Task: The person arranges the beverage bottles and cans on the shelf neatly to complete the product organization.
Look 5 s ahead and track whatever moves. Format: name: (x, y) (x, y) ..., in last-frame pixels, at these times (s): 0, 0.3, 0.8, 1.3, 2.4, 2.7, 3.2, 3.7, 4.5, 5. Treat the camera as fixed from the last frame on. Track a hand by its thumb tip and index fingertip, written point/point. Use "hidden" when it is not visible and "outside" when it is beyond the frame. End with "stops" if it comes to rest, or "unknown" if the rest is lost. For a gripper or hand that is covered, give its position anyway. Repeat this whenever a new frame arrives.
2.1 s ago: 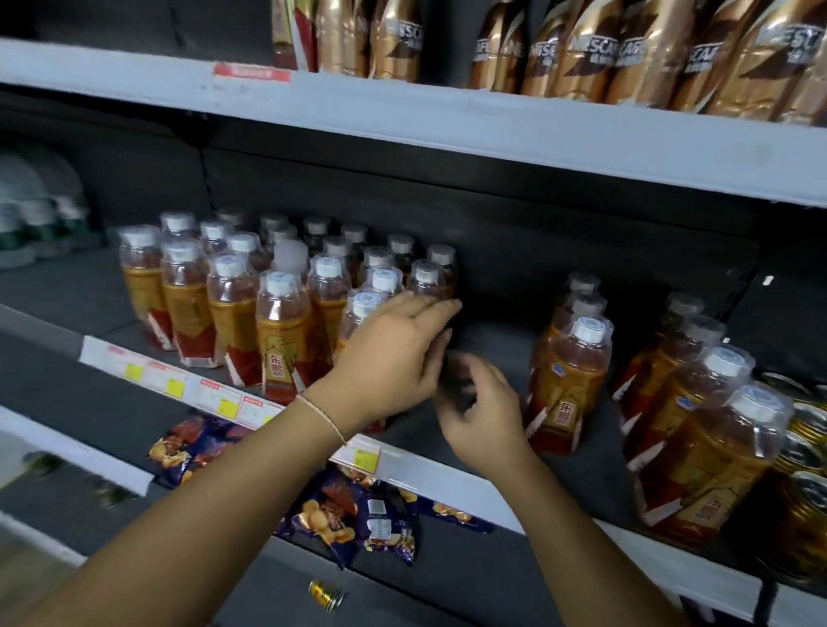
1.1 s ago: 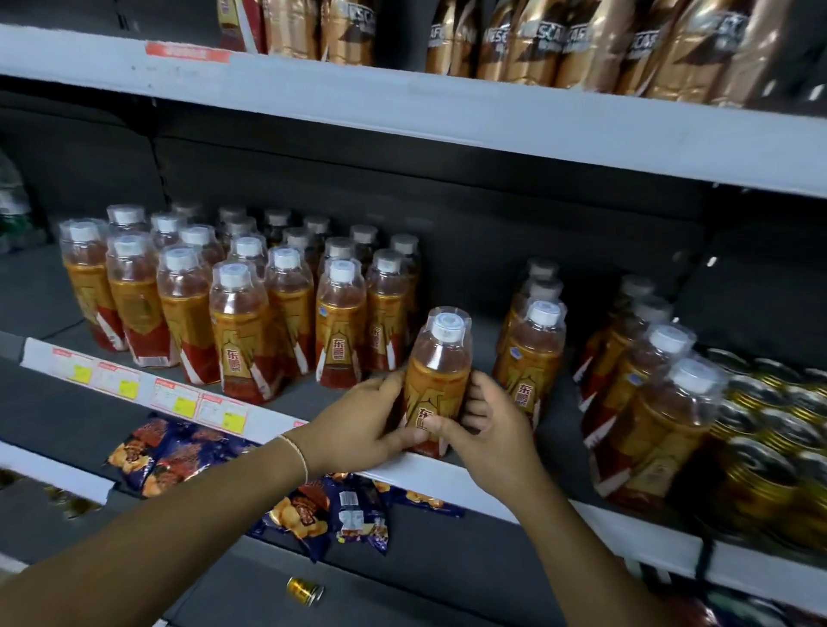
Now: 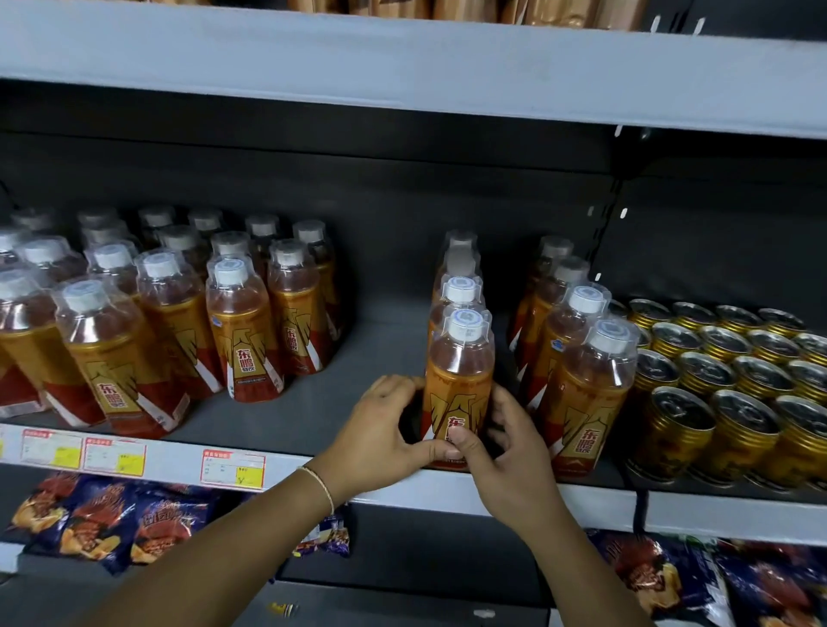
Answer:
amber energy drink bottle: (456, 385) (459, 386) (458, 387) (458, 387) (476, 386) (492, 387) (502, 388) stops
amber energy drink bottle: (455, 305) (455, 305) (455, 305) (455, 305) (480, 303) (499, 304) (510, 306) (506, 305) stops
amber energy drink bottle: (457, 269) (457, 269) (457, 269) (457, 269) (475, 268) (491, 268) stops
amber energy drink bottle: (459, 246) (459, 246) (459, 246) (459, 246) (472, 244) (487, 245) (494, 246) stops
left hand: (462, 443)/(436, 386) (460, 451)/(440, 383) (413, 384)/(413, 360) (419, 283)/(462, 304) (441, 292)/(483, 306) (457, 294)/(498, 310) (467, 295)/(508, 313) (467, 293)/(505, 312) (460, 322)/(506, 333) (464, 328)/(493, 337)
right hand: (449, 428)/(474, 380) (451, 425)/(474, 378) (454, 429)/(480, 385) (438, 444)/(483, 402) (449, 440)/(491, 417) (466, 439)/(509, 413) (477, 441)/(520, 415) (479, 440)/(522, 413) (481, 441)/(514, 429) (479, 448)/(514, 445)

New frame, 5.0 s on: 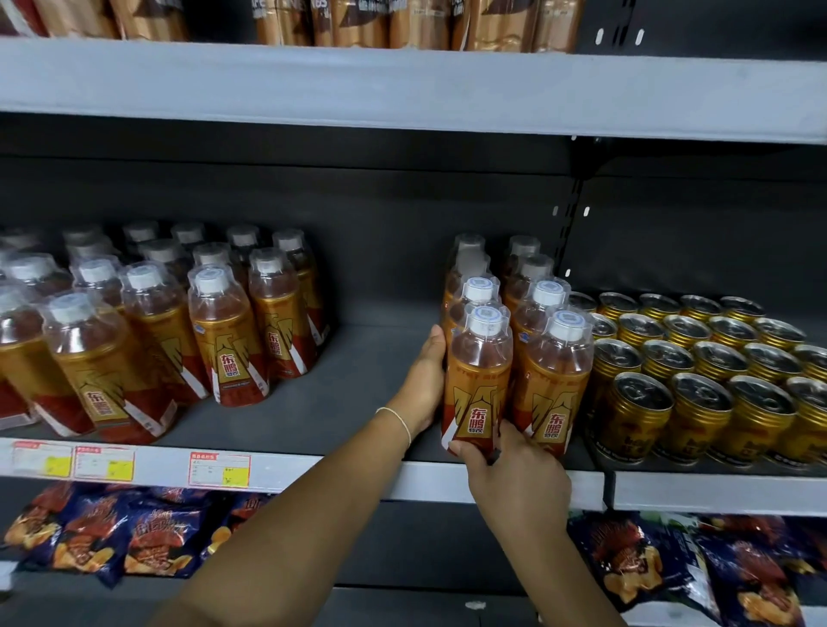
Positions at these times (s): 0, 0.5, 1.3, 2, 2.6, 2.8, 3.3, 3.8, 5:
amber energy drink bottle: (472, 304) (468, 329) stops
amber energy drink bottle: (468, 270) (458, 301) stops
amber energy drink bottle: (467, 248) (458, 270) stops
amber energy drink bottle: (229, 337) (229, 337) (229, 330) (343, 354) (375, 309) (377, 296) (380, 290) (379, 287) (365, 249)
amber energy drink bottle: (282, 315) (282, 315) (282, 315) (282, 315) (282, 315) (282, 315) (282, 315) (282, 315) (341, 331)
left hand: (439, 326)/(468, 334) (418, 325)/(426, 319) (155, 328)/(172, 285) (332, 329)/(334, 312) (360, 288)/(362, 283) (342, 310)/(348, 296) (329, 335)/(337, 311) (304, 336)/(312, 313) (343, 376)/(338, 333)
right hand: (455, 439)/(490, 435) (421, 393)/(433, 391) (204, 360)/(246, 340) (310, 385)/(356, 355) (363, 343)/(392, 318) (366, 331)/(393, 314) (366, 321)/(393, 310) (367, 321)/(395, 312) (343, 348)/(364, 305)

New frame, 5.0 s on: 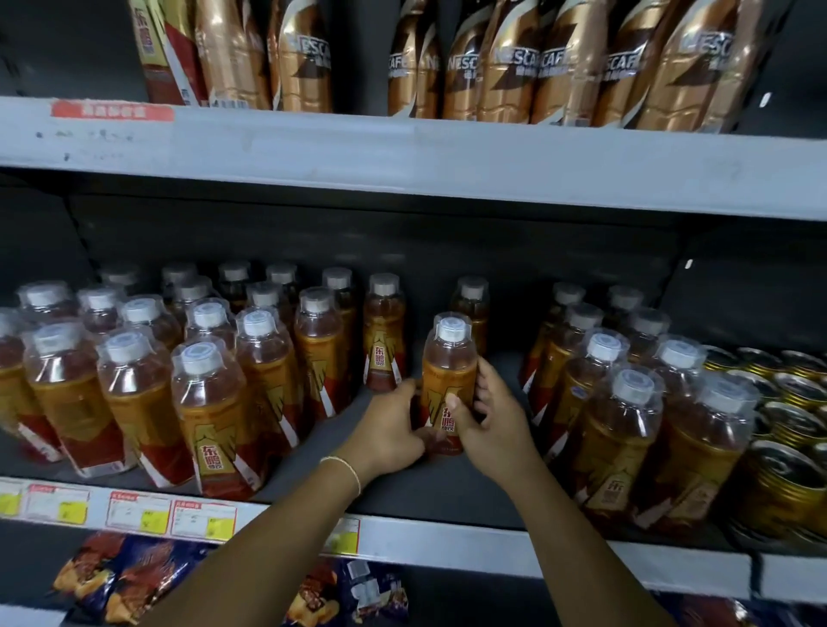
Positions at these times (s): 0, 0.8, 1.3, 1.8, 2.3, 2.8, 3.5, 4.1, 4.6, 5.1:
amber energy drink bottle: (448, 383) (469, 359) (470, 359) (468, 331) stops
amber energy drink bottle: (384, 332) (384, 332) (384, 332) (384, 332) (376, 333) (388, 369) (461, 406) (477, 397) (476, 393) (475, 376)
left hand: (443, 429)/(433, 382) (457, 401)/(452, 367) (457, 401)/(449, 366) (401, 369)/(386, 389) (366, 398)/(354, 416) (390, 423)/(375, 373) (456, 447)/(445, 417) (468, 439)/(456, 401) (470, 435)/(451, 393) (419, 414)/(406, 398)
right hand: (445, 400)/(464, 354) (464, 381)/(474, 360) (464, 383)/(473, 362) (427, 369)/(435, 356) (375, 332)/(397, 322) (386, 370)/(413, 334) (456, 427)/(475, 392) (473, 426)/(490, 394) (480, 428)/(493, 388) (471, 425)/(483, 416)

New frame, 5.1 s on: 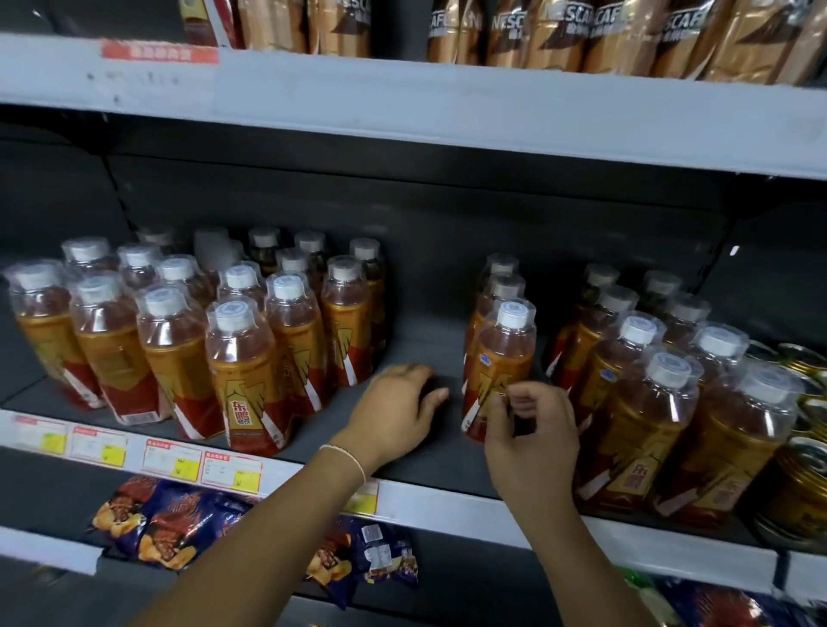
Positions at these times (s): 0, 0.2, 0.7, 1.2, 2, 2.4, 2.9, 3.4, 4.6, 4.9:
amber energy drink bottle: (499, 368) (499, 368) (499, 368) (499, 368) (499, 368) (499, 368) (499, 368) (499, 368) (499, 368) (516, 330)
amber energy drink bottle: (346, 322) (346, 322) (348, 308) (382, 348) (453, 403) (492, 413) (502, 413) stops
left hand: (442, 387)/(430, 371) (375, 371)/(372, 336) (357, 388)/(345, 342) (385, 389)/(348, 334) (454, 460)/(442, 415) (496, 478)/(477, 420) (498, 482)/(482, 420) (500, 483)/(486, 419) (454, 307)/(455, 314) (466, 302)/(511, 327)
right hand: (495, 400)/(508, 391) (416, 373)/(426, 351) (331, 311)/(343, 288) (372, 339)/(379, 302) (461, 407)/(477, 380) (487, 452)/(508, 410) (494, 460)/(518, 412) (500, 458)/(525, 415) (481, 477)/(519, 423) (473, 474)/(522, 430)

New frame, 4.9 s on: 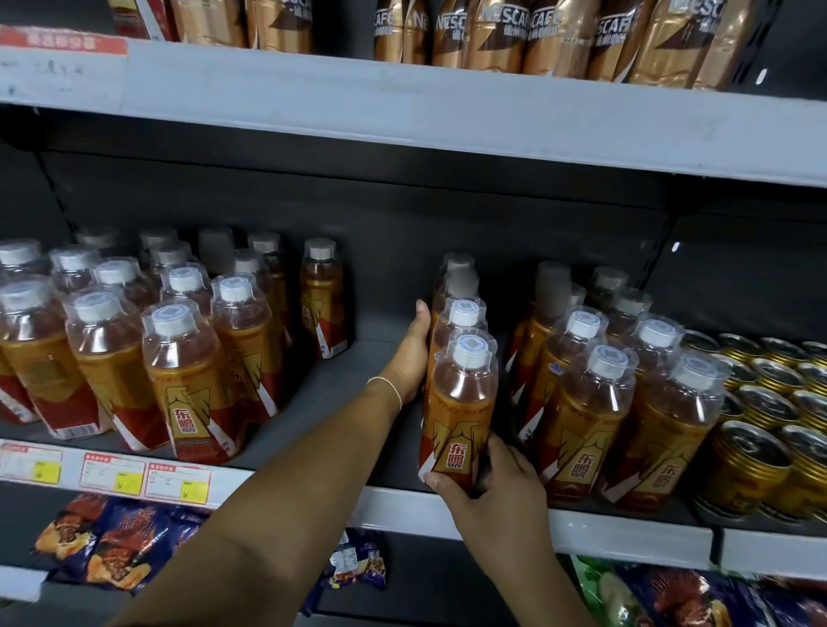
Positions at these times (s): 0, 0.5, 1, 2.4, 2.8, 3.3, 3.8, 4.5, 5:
amber energy drink bottle: (455, 265) (458, 266) (465, 267) (491, 271) (491, 270) (492, 270) (477, 296) stops
amber energy drink bottle: (456, 290) (459, 288) (467, 291) (495, 295) (495, 294) (496, 294) (480, 325) stops
amber energy drink bottle: (459, 327) (462, 324) (474, 325) (501, 329) (501, 329) (501, 328) (492, 357) stops
amber energy drink bottle: (459, 410) (458, 410) (466, 410) (497, 412) (497, 412) (500, 412) (509, 411) stops
amber energy drink bottle: (193, 383) (193, 383) (193, 383) (193, 383) (193, 383) (193, 383) (193, 383) (157, 379) (248, 383)
left hand: (422, 301)/(467, 324) (423, 304)/(477, 327) (430, 303)/(486, 326) (459, 309)/(511, 332) (456, 323)/(511, 341) (461, 326)/(508, 342) (432, 346)/(445, 351) (143, 354)/(151, 305) (238, 426)/(239, 368)
right hand: (427, 472)/(477, 426) (426, 468)/(475, 431) (435, 469)/(482, 437) (464, 476)/(516, 446) (463, 503)/(516, 477) (466, 495)/(515, 474) (447, 461)/(464, 445) (138, 421)/(209, 339) (245, 416)/(288, 355)

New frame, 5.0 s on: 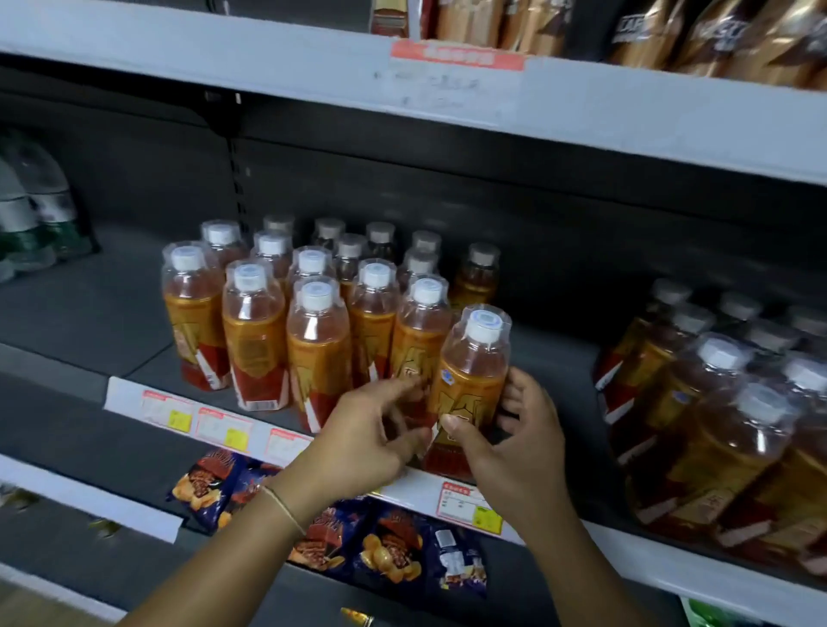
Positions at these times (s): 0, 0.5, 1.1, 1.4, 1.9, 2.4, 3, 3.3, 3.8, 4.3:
amber energy drink bottle: (467, 392) (571, 376) (557, 319) (552, 312) (557, 314) (597, 291) stops
amber energy drink bottle: (420, 339) (420, 339) (420, 339) (420, 339) (420, 339) (425, 343) (523, 375) (545, 371) (543, 354) (541, 348)
left hand: (429, 428)/(434, 371) (533, 431)/(529, 367) (503, 385)/(513, 367) (501, 387)/(508, 355) (498, 367)/(507, 335) (432, 339)/(438, 276) (506, 413)/(504, 336) (523, 410)/(523, 344) (521, 388)/(521, 344) (518, 383)/(514, 340)
right hand: (444, 421)/(487, 366) (533, 399)/(568, 355) (533, 340)/(559, 331) (530, 333)/(556, 328) (530, 334)/(563, 333) (407, 389)/(427, 338) (511, 417)/(535, 361) (536, 408)/(561, 372) (539, 387)/(553, 361) (535, 381)/(552, 359)

